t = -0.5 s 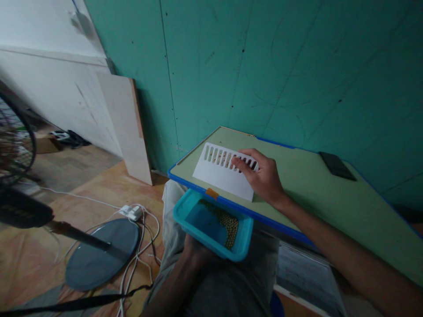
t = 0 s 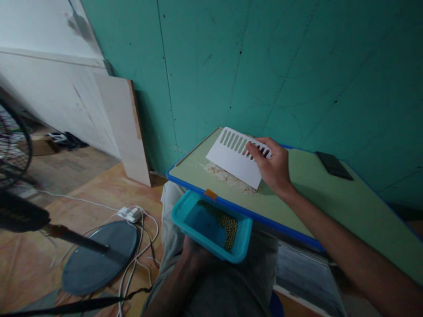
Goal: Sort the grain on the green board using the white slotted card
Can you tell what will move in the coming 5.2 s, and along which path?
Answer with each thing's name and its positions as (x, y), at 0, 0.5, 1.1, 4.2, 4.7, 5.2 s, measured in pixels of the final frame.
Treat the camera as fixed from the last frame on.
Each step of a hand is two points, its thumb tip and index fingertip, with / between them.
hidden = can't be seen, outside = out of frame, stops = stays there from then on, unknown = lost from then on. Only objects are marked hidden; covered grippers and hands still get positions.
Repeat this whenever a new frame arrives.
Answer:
white slotted card: (237, 158) (246, 156) (237, 159) (219, 176) (223, 174) (223, 171)
pile of mixed grain: (229, 176) (230, 176) (230, 178) (228, 156) (228, 156) hidden
right hand: (244, 143)/(247, 147) (253, 142)/(254, 145) (242, 145)/(245, 149) (226, 170)/(224, 170) (230, 165)/(230, 165) (229, 159)/(227, 157)

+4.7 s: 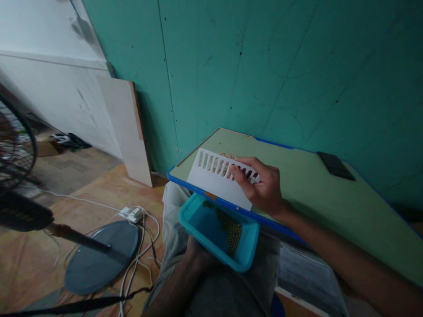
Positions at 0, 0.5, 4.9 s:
right hand: (230, 169)/(229, 169) (229, 163)/(227, 161) (224, 174)/(218, 170)

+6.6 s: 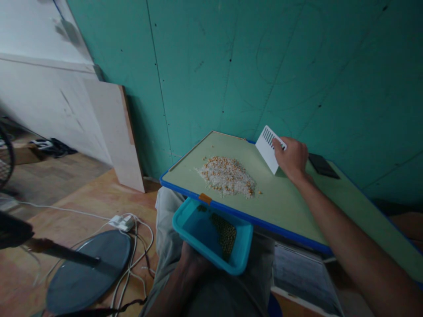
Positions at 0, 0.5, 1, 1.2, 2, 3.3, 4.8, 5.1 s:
white slotted card: (269, 149) (241, 151) (237, 154) (238, 152) (228, 163) (219, 175) (215, 178) (215, 179)
pile of mixed grain: (227, 176) (227, 176) (228, 176) (228, 175) (223, 184) hidden hidden hidden
left hand: (206, 216)/(210, 216) (207, 219)/(205, 225) stops
right hand: (274, 140)/(272, 144) (243, 153)/(242, 155) (239, 155)/(239, 156) (242, 151)/(240, 153) (233, 149)/(234, 159) (220, 162)/(225, 171) (217, 165)/(221, 174) (216, 167)/(221, 175)

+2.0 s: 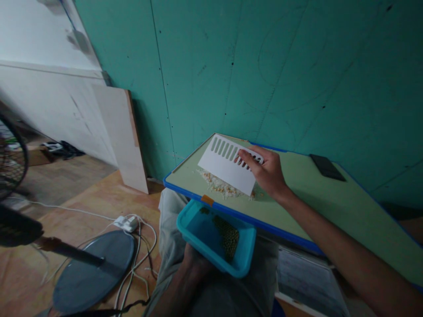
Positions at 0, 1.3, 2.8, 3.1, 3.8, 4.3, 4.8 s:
white slotted card: (230, 164) (221, 175) (218, 178) (217, 179) (223, 175) (222, 177) (219, 179)
right hand: (235, 149)/(237, 160) (222, 162)/(227, 171) (219, 165)/(223, 174) (219, 167)/(223, 175) (225, 160)/(228, 168) (224, 162)/(226, 170) (220, 164)/(223, 173)

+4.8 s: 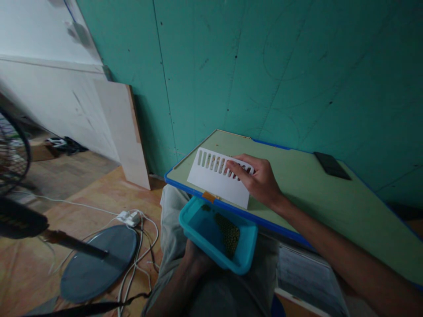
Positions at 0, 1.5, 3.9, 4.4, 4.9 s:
white slotted card: (220, 177) (223, 173) (217, 180) (216, 181) (240, 164)
right hand: (221, 162)/(224, 170) (225, 158)/(228, 166) (220, 166)/(221, 172) (218, 166)/(221, 174) (248, 151)/(252, 158)

